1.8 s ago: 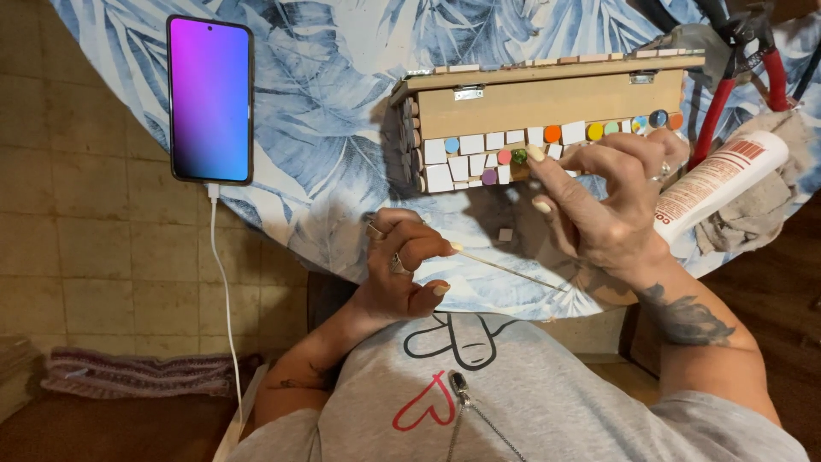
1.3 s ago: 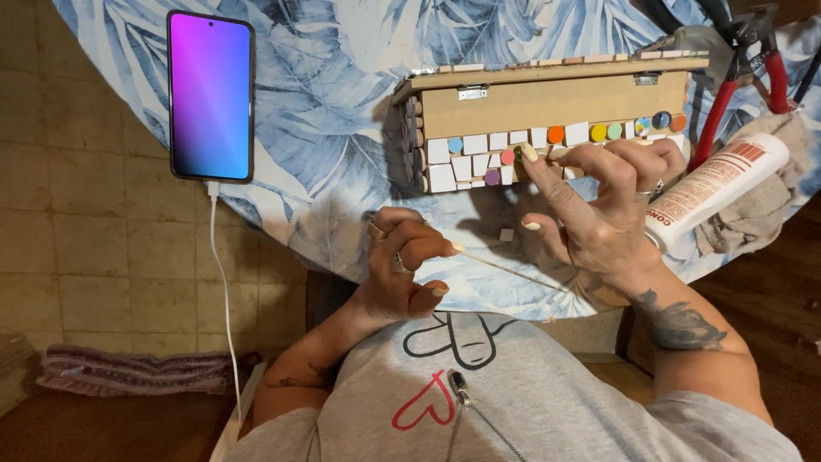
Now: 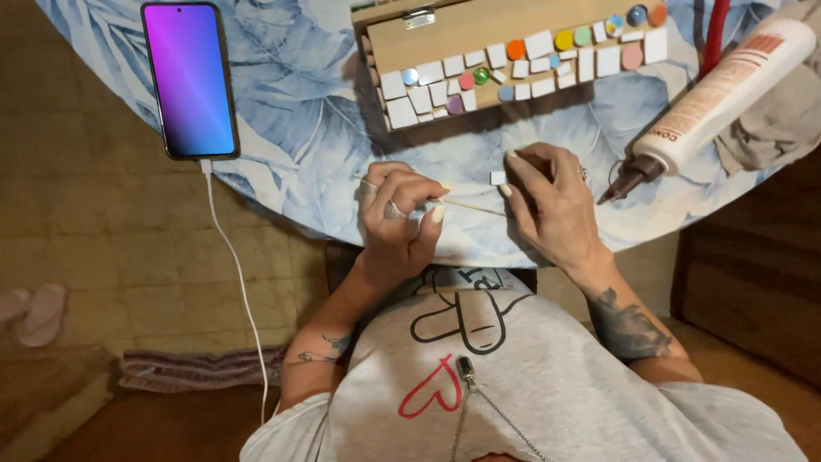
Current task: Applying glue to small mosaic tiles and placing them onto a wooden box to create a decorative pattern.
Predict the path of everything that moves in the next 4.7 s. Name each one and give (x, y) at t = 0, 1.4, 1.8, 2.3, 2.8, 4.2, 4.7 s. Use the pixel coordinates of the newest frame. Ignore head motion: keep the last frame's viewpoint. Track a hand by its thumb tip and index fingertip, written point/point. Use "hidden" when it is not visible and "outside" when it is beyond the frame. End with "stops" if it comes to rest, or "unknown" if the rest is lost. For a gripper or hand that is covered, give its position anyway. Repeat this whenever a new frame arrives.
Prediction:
white glue bottle with brown nozzle: (718, 99) (723, 99) (793, 175) (762, 207) (757, 208) (742, 79) (742, 79)
small white mosaic tile: (498, 177) (564, 206) (573, 207) (572, 211) (572, 215) (552, 193) (529, 159)
left hand: (438, 214)/(445, 197) (582, 230)/(581, 210) (594, 230)/(578, 215) (591, 232)/(585, 216) (589, 234)/(584, 217) (543, 200)/(554, 201) (526, 192)/(524, 195)
right hand: (511, 182)/(512, 158) (691, 103)/(733, 116) (792, 192)/outside (755, 240)/outside (745, 241)/outside (632, 212)/(645, 187) (544, 201)/(547, 172)

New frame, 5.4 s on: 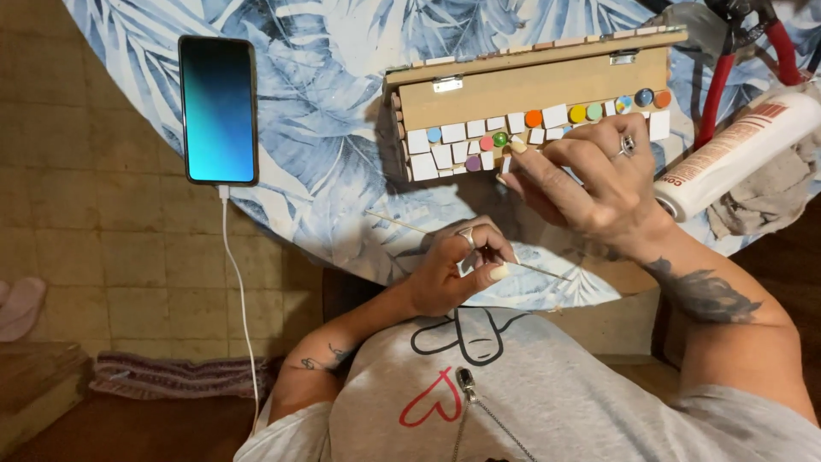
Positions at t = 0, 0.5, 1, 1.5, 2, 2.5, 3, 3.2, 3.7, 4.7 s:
left hand: (504, 265)/(512, 260) (489, 265)/(505, 268) stops
right hand: (507, 164)/(519, 148) (504, 192)/(520, 150) (494, 198)/(505, 153) (494, 193)/(505, 154) (507, 190)/(518, 147) (499, 169)/(521, 142) (501, 162)/(519, 143) (499, 160)/(518, 144) (499, 159)/(517, 144) (499, 173)/(510, 153)

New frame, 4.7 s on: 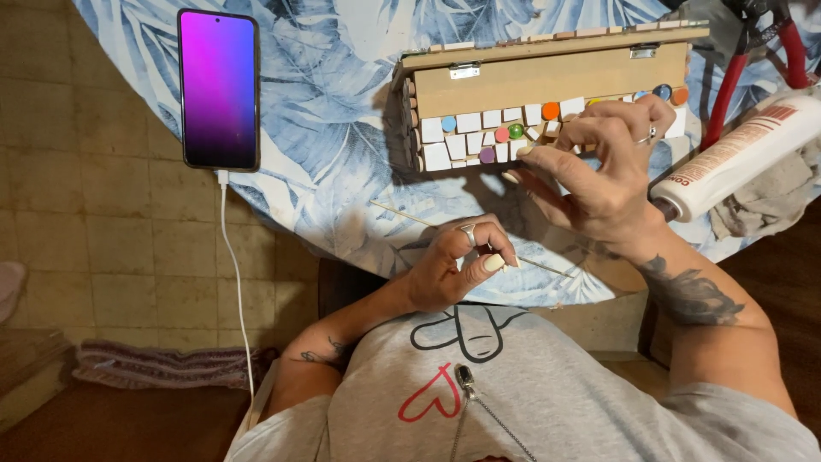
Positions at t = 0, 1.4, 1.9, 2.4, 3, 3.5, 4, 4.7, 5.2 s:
left hand: (499, 259)/(513, 264) (420, 152)/(353, 95) (416, 161)/(360, 109) (413, 163)/(357, 110) (413, 160)/(358, 107) (402, 158)/(354, 112) (391, 155)/(342, 108) stops
right hand: (514, 167)/(527, 145) (513, 169)/(519, 190) (515, 166)/(519, 190) (514, 165)/(518, 190) (513, 165)/(520, 194) (573, 227)/(568, 217) (576, 112)/(577, 90) (544, 123)/(546, 91) (540, 130)/(549, 95)

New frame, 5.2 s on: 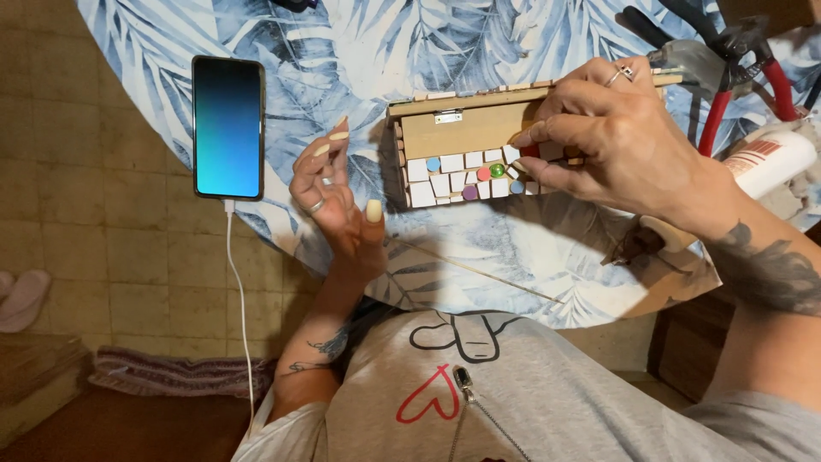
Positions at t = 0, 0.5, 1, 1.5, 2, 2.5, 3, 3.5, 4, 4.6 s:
white glue bottle with brown nozzle: (759, 163) (759, 163) (759, 163) (721, 199) (756, 274) (732, 314) (729, 316) (727, 301) (766, 242) (719, 182)
small white mosaic tile: (512, 153) (570, 233) (539, 313) (538, 305) (551, 292) (556, 298) (557, 300) (554, 300) (561, 313) (554, 279)
left hand: (369, 201)/(326, 159) (488, 320)/(487, 281) (539, 330)/(538, 313) (543, 320)/(543, 309) (561, 311)/(557, 300) (560, 318)/(556, 304) (563, 320)/(558, 305) (559, 321)/(553, 305) (559, 338)/(558, 319) (544, 292)/(543, 299)
right hand: (518, 172)/(526, 140) (576, 249)/(580, 239) (557, 330)/(558, 339) (684, 208)/(715, 222) (741, 305)/(770, 269) (699, 335)/(783, 341) (689, 332)/(784, 350) (689, 333)/(788, 326) (740, 285)/(781, 262) (587, 338)/(605, 324)

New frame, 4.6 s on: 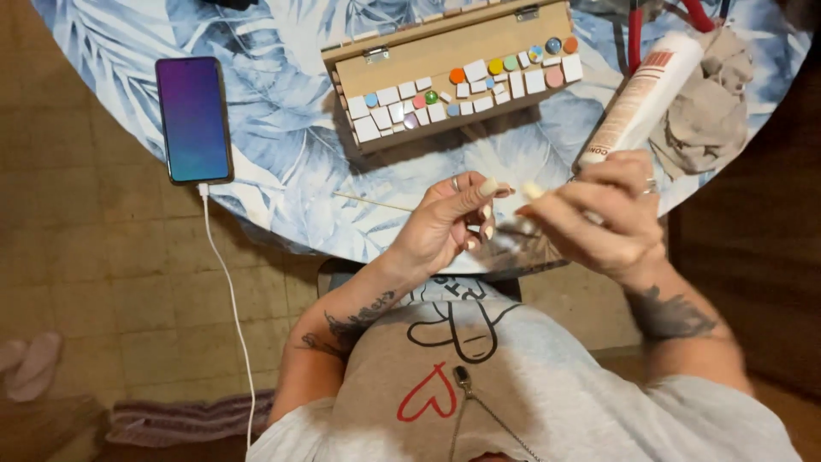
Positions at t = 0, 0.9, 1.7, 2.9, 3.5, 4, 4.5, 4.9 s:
small white mosaic tile: (503, 190) (486, 116) (435, 68) (441, 82) (439, 77) (434, 70) (435, 74) (431, 68)
left hand: (488, 191)/(490, 201) (451, 194)/(462, 168) (347, 165)/(328, 136) (326, 154)/(319, 129) (326, 152)/(320, 129) (323, 153)/(318, 130) (321, 153)/(317, 129) (315, 152)/(318, 129)
right hand: (529, 216)/(538, 194) (497, 121)/(496, 99) (444, 75)/(440, 51) (471, 151)/(452, 79) (472, 144)/(453, 70) (453, 92)/(441, 66) (454, 82)/(450, 57) (439, 84)/(436, 54)

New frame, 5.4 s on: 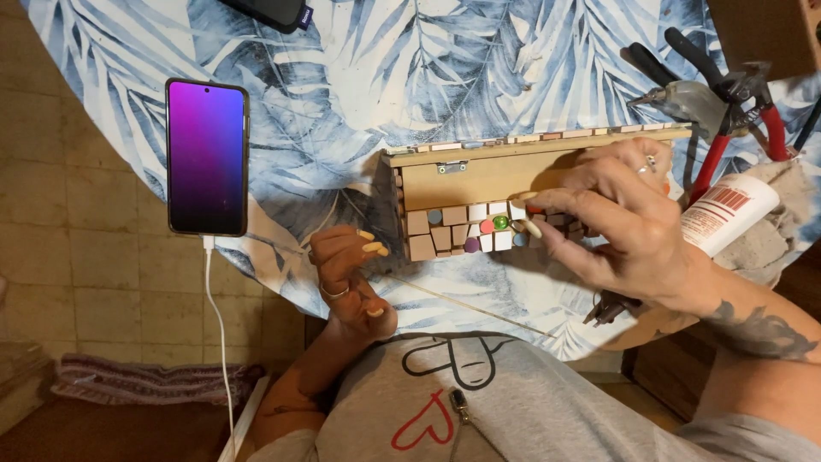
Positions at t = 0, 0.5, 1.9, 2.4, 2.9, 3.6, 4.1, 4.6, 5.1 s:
left hand: (371, 306)/(371, 254) (372, 303)/(371, 253) (363, 301)/(366, 253) (362, 297)/(366, 252) (364, 297)/(367, 250) (363, 297)/(365, 251) (362, 298)/(367, 250) (359, 301)/(363, 252) (353, 310)/(362, 259)
right hand: (538, 229)/(539, 200) (543, 237)/(532, 208) (528, 221)/(529, 197) (526, 221)/(531, 198) (526, 222)/(531, 197) (542, 240)/(533, 211) (548, 243)/(540, 209) (551, 241)/(555, 216) (537, 240)/(541, 220)

